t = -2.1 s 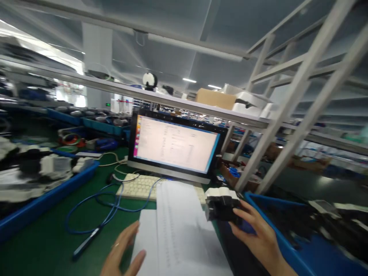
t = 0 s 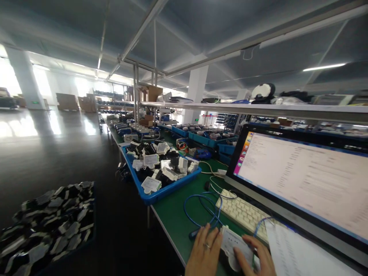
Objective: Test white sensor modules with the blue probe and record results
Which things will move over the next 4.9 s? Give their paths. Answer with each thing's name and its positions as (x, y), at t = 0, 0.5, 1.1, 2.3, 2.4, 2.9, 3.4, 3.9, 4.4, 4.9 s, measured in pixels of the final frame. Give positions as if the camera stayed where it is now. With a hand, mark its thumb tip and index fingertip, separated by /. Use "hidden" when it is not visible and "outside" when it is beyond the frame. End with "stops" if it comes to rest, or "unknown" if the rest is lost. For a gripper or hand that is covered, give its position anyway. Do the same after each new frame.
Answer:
left hand: (219, 263)/(221, 233) (221, 272)/(221, 233) (222, 270)/(221, 232) (221, 269)/(221, 233) (221, 269)/(221, 233) (222, 269)/(221, 233) (222, 269)/(221, 233) (221, 269)/(221, 233) (222, 270)/(221, 233) (217, 261)/(219, 231)

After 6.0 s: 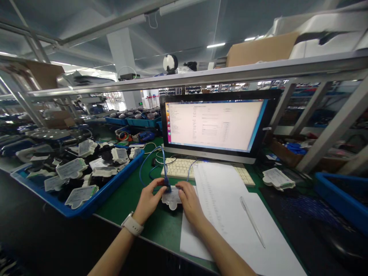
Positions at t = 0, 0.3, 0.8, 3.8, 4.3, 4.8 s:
blue probe with cable: (167, 183) (167, 184) (165, 189) (166, 191) (166, 191) (153, 199)
left hand: (165, 187)/(166, 181) (165, 188)/(166, 181) (165, 195)/(167, 188) (165, 197)/(167, 188) (165, 197)/(167, 189) (154, 198)/(155, 191)
right hand: (181, 190)/(175, 187) (180, 190)/(175, 187) (257, 213)/(251, 201) unknown

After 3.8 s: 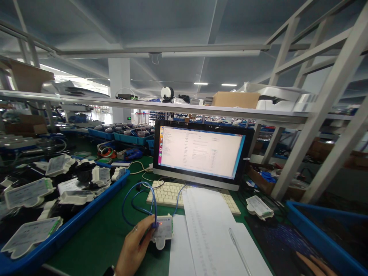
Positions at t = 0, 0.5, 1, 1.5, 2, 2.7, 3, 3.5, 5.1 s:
blue probe with cable: (154, 224) (154, 224) (137, 234) (138, 237) stops
white pen: (240, 251) (240, 251) (240, 251) (250, 270) (234, 274) outside outside outside hidden
left hand: (152, 232)/(156, 220) (151, 232)/(155, 222) (137, 233)/(140, 223) outside outside outside outside outside outside

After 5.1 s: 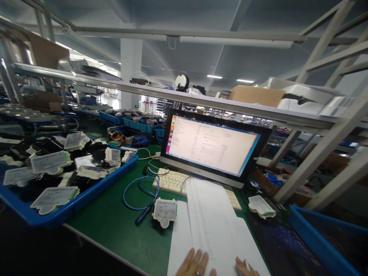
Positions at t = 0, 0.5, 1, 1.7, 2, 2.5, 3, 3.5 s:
white pen: hidden hidden outside (247, 274) stops
left hand: (212, 274)/(213, 267) (211, 275)/(212, 270) outside/(215, 273) outside/(216, 271) stops

